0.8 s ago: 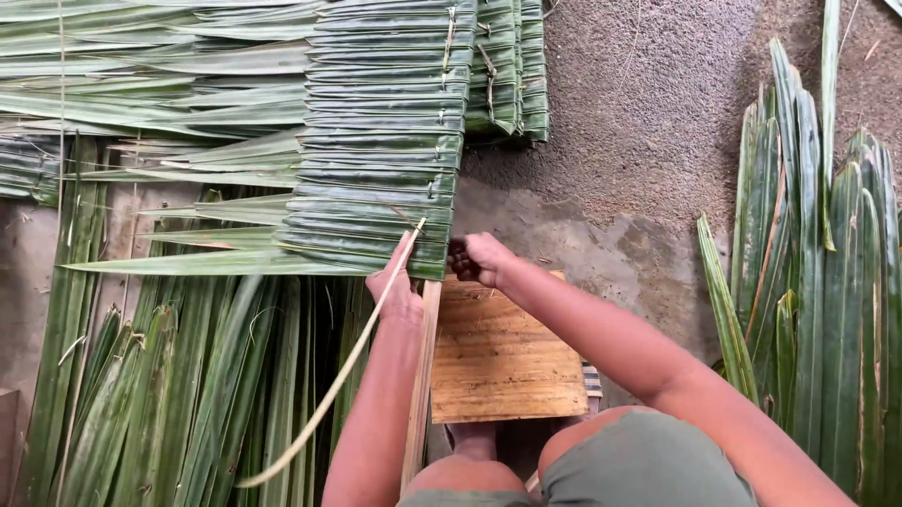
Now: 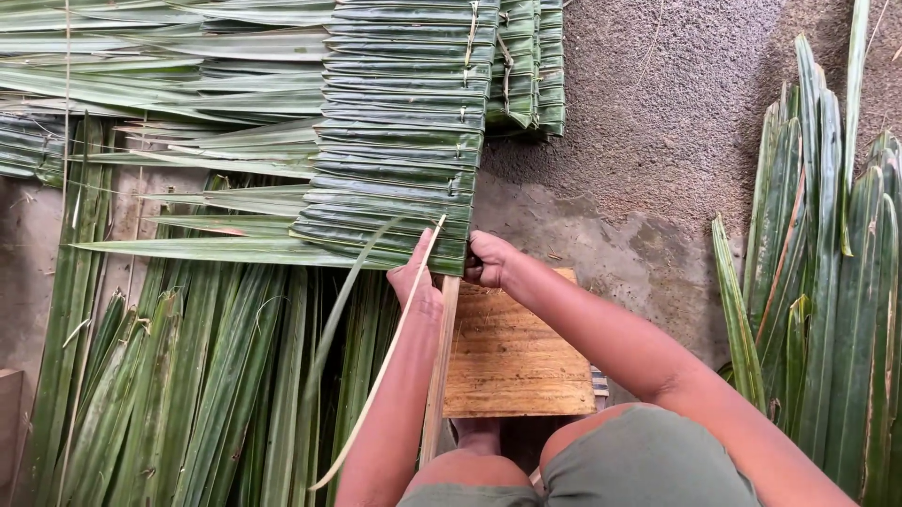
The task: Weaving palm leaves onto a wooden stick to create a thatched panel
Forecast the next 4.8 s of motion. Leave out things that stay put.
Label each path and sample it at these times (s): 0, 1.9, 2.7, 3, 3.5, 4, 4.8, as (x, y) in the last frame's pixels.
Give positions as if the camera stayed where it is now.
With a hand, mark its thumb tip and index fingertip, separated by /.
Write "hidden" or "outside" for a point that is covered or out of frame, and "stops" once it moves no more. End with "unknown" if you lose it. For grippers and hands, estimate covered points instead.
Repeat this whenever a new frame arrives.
thatched palm leaf panel on a wooden stick: (390, 134) (380, 93) (376, 90) (379, 96) (392, 107) (409, 111) (414, 105)
long thin stitching strip: (378, 377) (547, 300) (473, 256) (459, 266) (460, 243) (427, 326) (450, 329)
left hand: (431, 225)/(423, 238) (425, 223)/(420, 249) (424, 213)/(428, 235) (424, 212)/(423, 234) (455, 221)/(450, 229) (460, 218)/(450, 231) (452, 219)/(456, 242)
right hand: (449, 246)/(458, 247) outside (403, 211)/(400, 202) (405, 222)/(404, 211) (469, 259)/(469, 249) (444, 347)/(438, 338) (449, 309)/(445, 286)

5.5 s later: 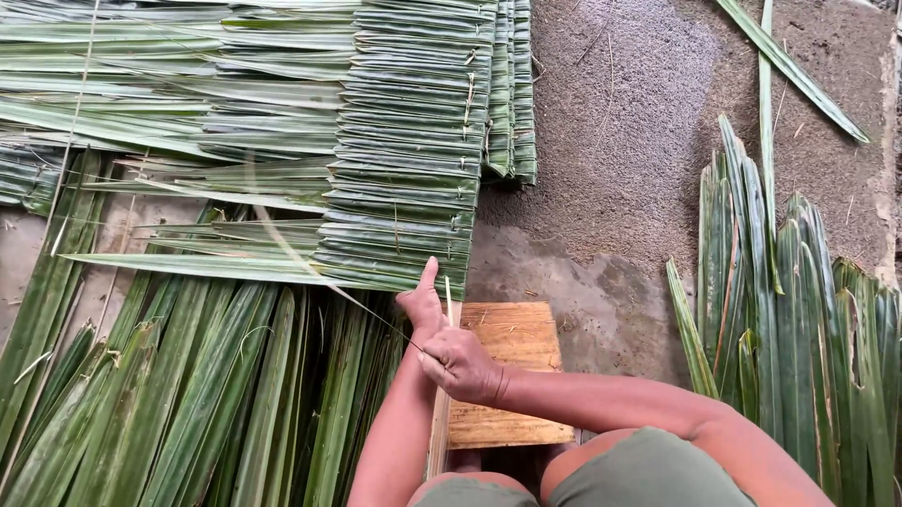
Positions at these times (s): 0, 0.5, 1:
thatched palm leaf panel on a wooden stick: (403, 152) (401, 141) (380, 119)
long thin stitching strip: (359, 306) (457, 125) (457, 125)
left hand: (439, 248)/(432, 279) (438, 294)/(472, 307) (447, 324)/(447, 309)
right hand: (417, 355)/(442, 367) (486, 251)/(477, 225) (433, 257)/(435, 208)

